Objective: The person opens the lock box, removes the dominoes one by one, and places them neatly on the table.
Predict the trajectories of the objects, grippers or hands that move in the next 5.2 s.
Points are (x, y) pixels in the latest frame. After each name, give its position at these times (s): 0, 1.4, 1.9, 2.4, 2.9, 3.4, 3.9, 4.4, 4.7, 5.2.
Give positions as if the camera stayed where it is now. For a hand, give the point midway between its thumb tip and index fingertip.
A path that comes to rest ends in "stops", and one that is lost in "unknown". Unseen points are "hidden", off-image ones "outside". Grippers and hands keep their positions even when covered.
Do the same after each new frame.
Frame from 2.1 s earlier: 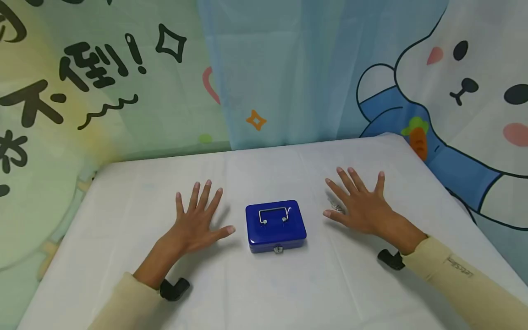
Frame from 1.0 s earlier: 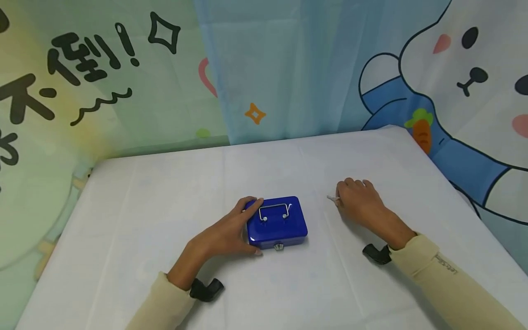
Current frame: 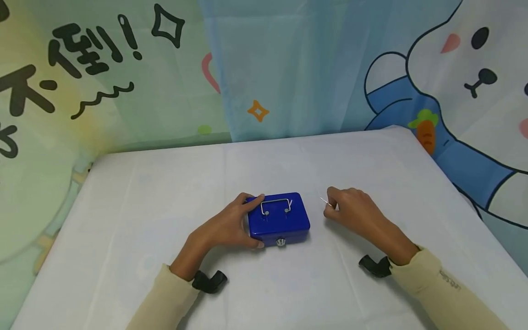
blue metal lock box: (278, 219) (278, 212) stops
silver keys on a ring: (328, 204) (289, 242) (289, 238) (284, 232) (286, 231) (284, 231) (282, 241) (284, 241) (282, 240) (283, 236)
left hand: (275, 217) (272, 210) (272, 209) stops
right hand: (340, 206) (304, 244) (303, 240) (299, 238) (302, 237) (298, 235) (294, 234) (296, 234) (294, 230) (292, 237)

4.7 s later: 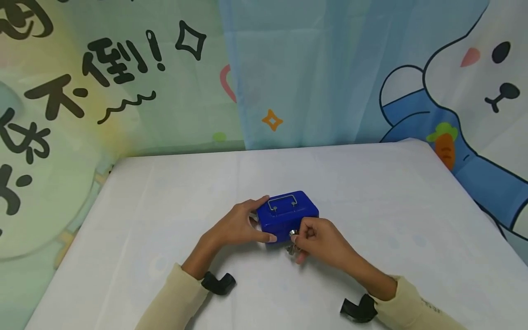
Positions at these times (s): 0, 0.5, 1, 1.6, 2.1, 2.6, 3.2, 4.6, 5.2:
blue metal lock box: (288, 215) (286, 218) (287, 220) (287, 223) (287, 227) (287, 229) (288, 229) (289, 229) (285, 226)
silver keys on a ring: (293, 248) (294, 246) (295, 251) (292, 271) stops
left hand: (282, 214) (281, 214) (282, 216) (280, 220) (281, 225) (281, 227) (280, 227) (275, 205) (269, 200)
right hand: (305, 239) (303, 246) (305, 248) (317, 218) (315, 223) (315, 227) (316, 225) (321, 198) (319, 199)

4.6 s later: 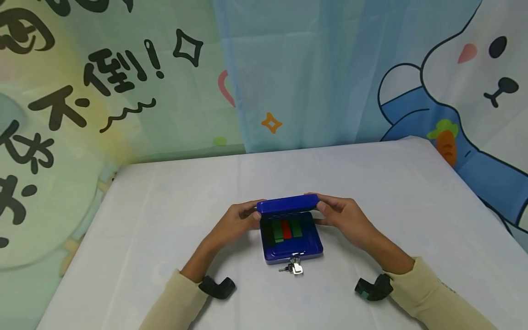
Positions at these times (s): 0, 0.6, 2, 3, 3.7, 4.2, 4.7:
green domino: (295, 228) (295, 228) (295, 228) (285, 244) (282, 243) (287, 255) (288, 256)
right hand: (321, 199) (319, 200) (317, 209) (293, 233) (300, 226) (299, 233) (297, 241)

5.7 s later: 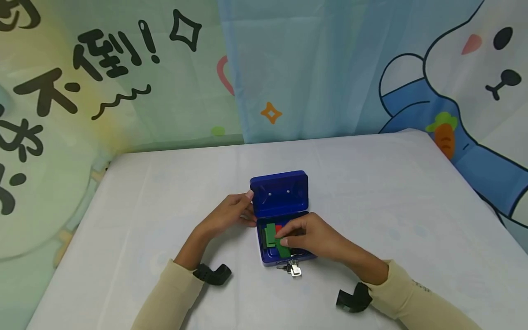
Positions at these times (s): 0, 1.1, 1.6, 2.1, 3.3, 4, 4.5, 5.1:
green domino: (283, 247) (320, 211) (326, 213) stops
left hand: (269, 198) (272, 211) stops
right hand: (290, 237) (325, 201) (333, 203) (332, 206) (335, 197) (324, 196) (312, 205) (295, 216)

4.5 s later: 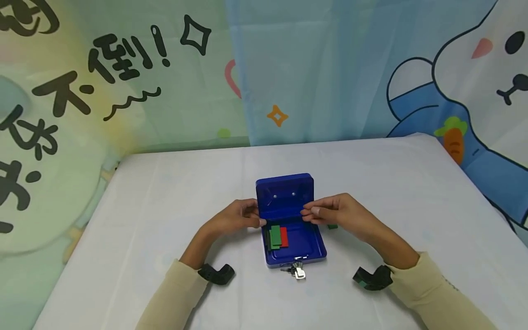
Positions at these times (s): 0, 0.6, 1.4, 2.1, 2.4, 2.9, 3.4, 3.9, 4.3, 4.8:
green domino: (276, 235) (276, 235) (274, 239) (274, 252) (273, 252) (271, 251) (273, 244) (282, 237) (300, 227) (317, 221)
right hand: (317, 208) (301, 219) (289, 223) (285, 245) (283, 245) (280, 240) (282, 233) (291, 227) (307, 216) (324, 210)

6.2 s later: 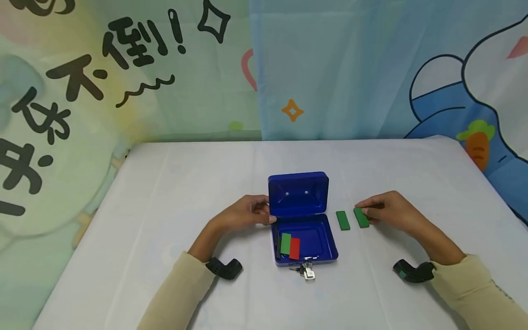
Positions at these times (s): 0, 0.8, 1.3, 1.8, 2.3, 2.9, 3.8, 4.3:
right hand: (367, 208) (368, 210) (374, 205) (364, 206) (346, 213) (329, 223) (313, 224) (307, 224)

